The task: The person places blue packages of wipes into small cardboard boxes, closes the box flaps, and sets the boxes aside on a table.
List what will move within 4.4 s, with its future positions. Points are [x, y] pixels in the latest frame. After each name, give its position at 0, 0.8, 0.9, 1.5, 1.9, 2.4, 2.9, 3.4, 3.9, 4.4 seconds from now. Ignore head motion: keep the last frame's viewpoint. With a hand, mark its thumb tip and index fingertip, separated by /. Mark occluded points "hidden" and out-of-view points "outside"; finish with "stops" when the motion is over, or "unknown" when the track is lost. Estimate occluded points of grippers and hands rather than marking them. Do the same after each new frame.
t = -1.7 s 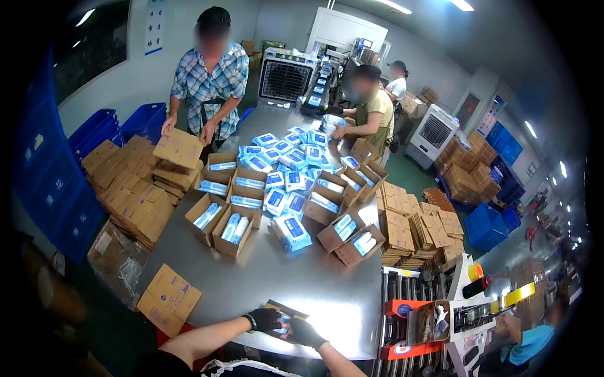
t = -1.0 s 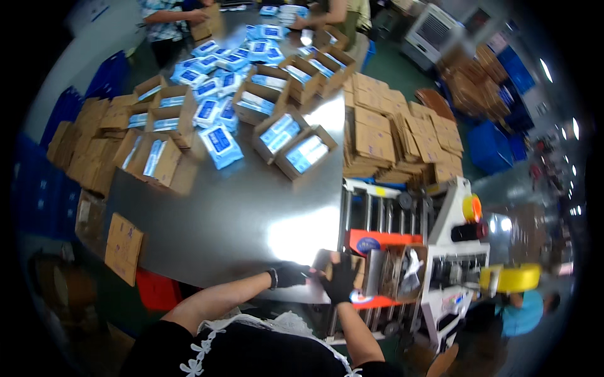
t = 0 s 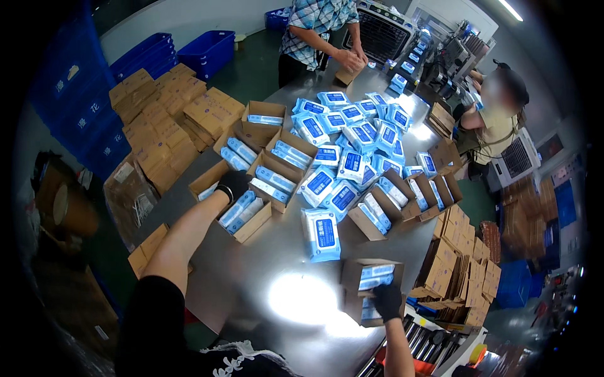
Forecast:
small cardboard box of wipes: [376, 306] [325, 358] [325, 358] [337, 361] [325, 351] [343, 373] [368, 375] hidden hidden hidden
small cardboard box of wipes: [374, 277] [348, 334] [348, 334] [348, 334] [348, 334] [348, 334] [354, 343] [350, 363] [354, 360] outside
small cardboard box of wipes: [243, 214] [297, 339] [299, 341] [298, 339] [298, 339] [301, 332] [301, 337] [301, 337] [301, 337] [315, 342]
small cardboard box of wipes: [274, 184] [322, 308] stops
small cardboard box of wipes: [210, 186] [257, 342] [273, 342] stops
small cardboard box of wipes: [238, 152] [266, 292] stops
left hand: [248, 186]/[248, 182] [303, 333]/[295, 327] [309, 344]/[300, 338] [335, 370]/[334, 364] [327, 354]/[324, 332] [325, 330]/[327, 323] [335, 345]/[331, 344] [335, 369]/[343, 356] [334, 345]/[326, 338] [310, 361]/[312, 358]
right hand: [374, 297]/[374, 292] [346, 359]/[358, 358] [344, 361]/[357, 362] [336, 376]/[348, 370] [353, 355]/[362, 348] [330, 371]/[339, 364] [357, 370]/[364, 367] [342, 372]/[355, 366] [345, 348]/[357, 339] [343, 367]/[359, 359]

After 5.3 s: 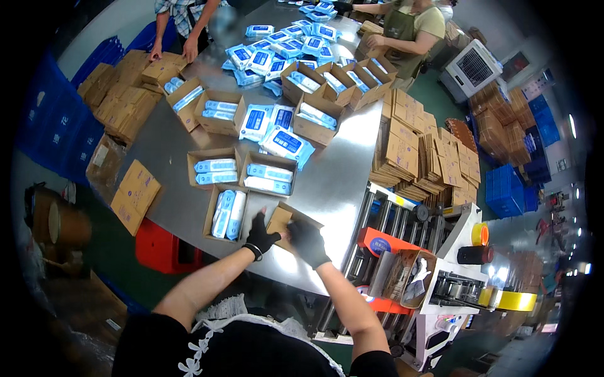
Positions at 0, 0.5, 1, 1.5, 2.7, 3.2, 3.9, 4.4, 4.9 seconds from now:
small cardboard box of wipes: [293, 228] [335, 264] [356, 268] hidden hidden hidden hidden hidden hidden
small cardboard box of wipes: [269, 176] [274, 177] [301, 238] [305, 241] hidden hidden hidden hidden hidden
small cardboard box of wipes: [226, 213] [226, 213] [226, 213] [226, 213] [288, 241] [294, 234] [325, 258] [364, 269] hidden
small cardboard box of wipes: [214, 169] [214, 169] [214, 169] [214, 169] [214, 169] [214, 169] [210, 177] [276, 245] [299, 255]
left hand: [282, 237]/[273, 215] [280, 205]/[280, 193] [309, 253]/[306, 253] [294, 261]/[294, 241] [270, 257]/[275, 251] [285, 257]/[289, 241] [213, 196]/[208, 191] [269, 263]/[268, 260] [288, 262]/[294, 249]
right hand: [286, 235]/[291, 227] [306, 253]/[317, 237] [341, 259]/[346, 249] [294, 260]/[301, 246] [339, 265]/[347, 254] [286, 254]/[290, 245] [295, 254]/[309, 235] [340, 265]/[355, 251] [287, 271]/[286, 256]

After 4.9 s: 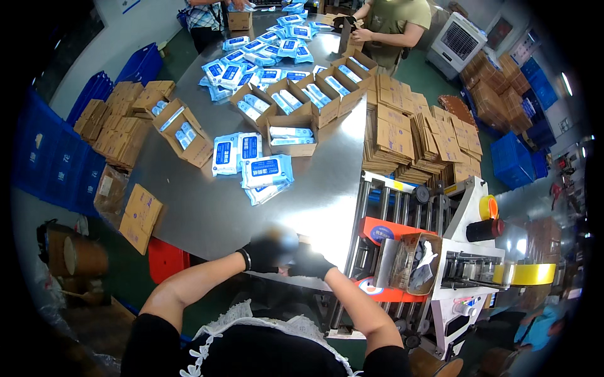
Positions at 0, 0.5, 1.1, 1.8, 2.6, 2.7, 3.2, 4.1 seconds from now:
small cardboard box of wipes: [293, 253] [301, 253] [360, 254] hidden hidden hidden hidden hidden
printed cardboard carton: hidden hidden hidden [150, 220] [182, 215] [176, 211] [177, 203] [177, 203]
stack of blue wipes packs: [266, 172] [266, 172] [260, 174] [250, 176] stops
left hand: [286, 262]/[290, 248] [267, 222]/[267, 215] [281, 197]/[282, 192] [139, 225]/[128, 219] [197, 216]/[189, 202] [186, 207]/[185, 198] [170, 193]/[171, 191] [178, 190]/[177, 183]
right hand: [286, 271]/[284, 256] [284, 266]/[291, 247] [356, 264]/[360, 254] [179, 256]/[181, 255] [193, 225]/[198, 220] [183, 219]/[189, 215] [179, 201]/[193, 202] [188, 214]/[188, 204]

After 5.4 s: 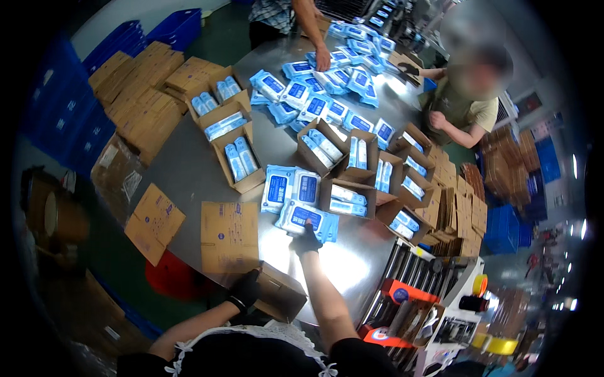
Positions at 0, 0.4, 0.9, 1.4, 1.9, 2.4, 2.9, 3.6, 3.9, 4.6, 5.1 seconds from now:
printed cardboard carton: [280, 292] [268, 290] [269, 291] [272, 294] [285, 295] [299, 296] [308, 293] [383, 311] [380, 309] hidden hidden
printed cardboard carton: [229, 238] [229, 238] [229, 238] [229, 238] [229, 238] [229, 238] [229, 238] [229, 238] [225, 237] [244, 253] [241, 258]
stack of blue wipes packs: [307, 221] [303, 214] [305, 214] [315, 226] [332, 226] [302, 296] hidden hidden hidden hidden hidden
left hand: [259, 281]/[261, 270] [256, 284]/[259, 271] [259, 284]/[261, 270] [257, 283]/[260, 277] [277, 276]/[276, 269] [293, 284]/[294, 276] [297, 297]/[300, 291] [276, 261]/[271, 253] [206, 242]/[193, 235] [243, 256]/[237, 230] [239, 252]/[238, 236]
right hand: [308, 222]/[309, 224] [303, 216]/[319, 229] [309, 217]/[303, 218] [336, 228]/[331, 225] [345, 229]/[335, 219] [298, 305]/[309, 282] [295, 306]/[299, 293] [360, 306]/[363, 297] [312, 279]/[316, 269] [246, 267]/[252, 265] [233, 263]/[239, 262]

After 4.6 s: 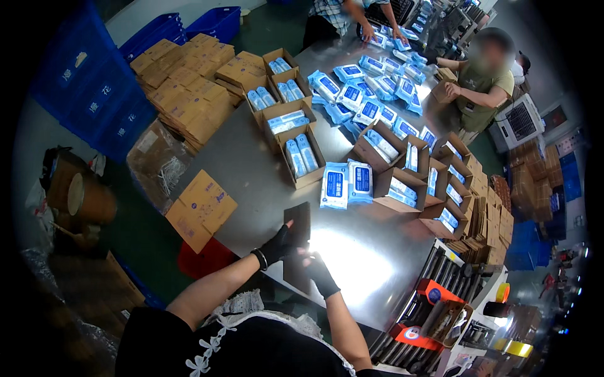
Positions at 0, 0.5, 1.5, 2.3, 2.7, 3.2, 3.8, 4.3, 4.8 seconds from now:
printed cardboard carton: [296, 245] [295, 250] [323, 252] [308, 262] [310, 261] [318, 257] [332, 274] [328, 275] [367, 292]
blue wipes pack: [334, 186] [334, 186] [334, 186] [334, 186] [323, 190] [342, 249] [333, 266] hidden hidden
blue wipes pack: [361, 181] [361, 181] [361, 181] [361, 184] [329, 180] [363, 256] [328, 280] hidden hidden
left hand: [298, 248]/[292, 222] [298, 243]/[294, 228] [305, 272]/[309, 236] [282, 256]/[283, 245] [291, 255]/[287, 247] [311, 243]/[308, 242] [316, 265]/[314, 255] [323, 281]/[323, 273] [341, 290]/[345, 273]
right hand: [302, 259]/[306, 257] [288, 254]/[294, 253] [350, 250]/[340, 246] [356, 186]/[362, 182] [326, 179]/[328, 180] [363, 260]/[367, 237] [333, 299]/[339, 279] [337, 274]/[330, 274] [348, 292]/[364, 281]

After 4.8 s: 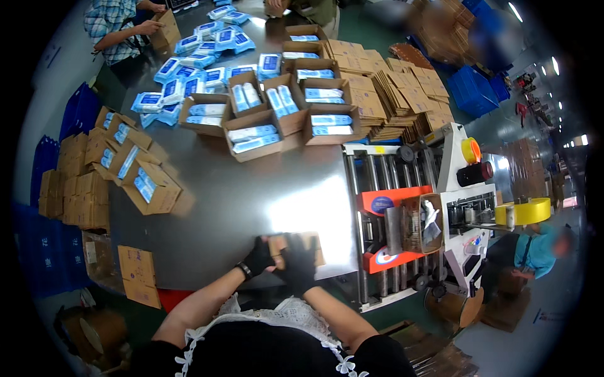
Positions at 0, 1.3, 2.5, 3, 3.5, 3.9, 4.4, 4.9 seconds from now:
small cardboard box of wipes: [254, 138] [240, 216] [219, 240] stops
small cardboard box of wipes: [206, 113] [191, 178] [178, 201] stops
small cardboard box of wipes: [246, 96] [235, 167] [219, 188] stops
small cardboard box of wipes: [283, 102] [268, 169] [260, 200] [260, 200] [260, 200] [260, 200] [260, 200] [295, 212]
small cardboard box of wipes: [331, 125] [324, 190] [310, 250] [320, 255] [373, 237] hidden hidden hidden
small cardboard box of wipes: [325, 95] [311, 157] [308, 197] [308, 197] [305, 196] [310, 244] [337, 239] [366, 236]
left hand: [278, 261]/[270, 243] [231, 198]/[215, 165] [309, 271]/[298, 255] [311, 267]/[303, 249] [276, 185]/[272, 183] [318, 255]/[304, 247] [310, 233]/[301, 228] [300, 234]/[297, 234]
right hand: [273, 264]/[281, 244] [293, 184]/[289, 183] [327, 267]/[330, 249] [298, 270]/[305, 245] [330, 214]/[341, 209] [319, 257]/[321, 243] [307, 238]/[313, 221] [337, 246]/[344, 228]

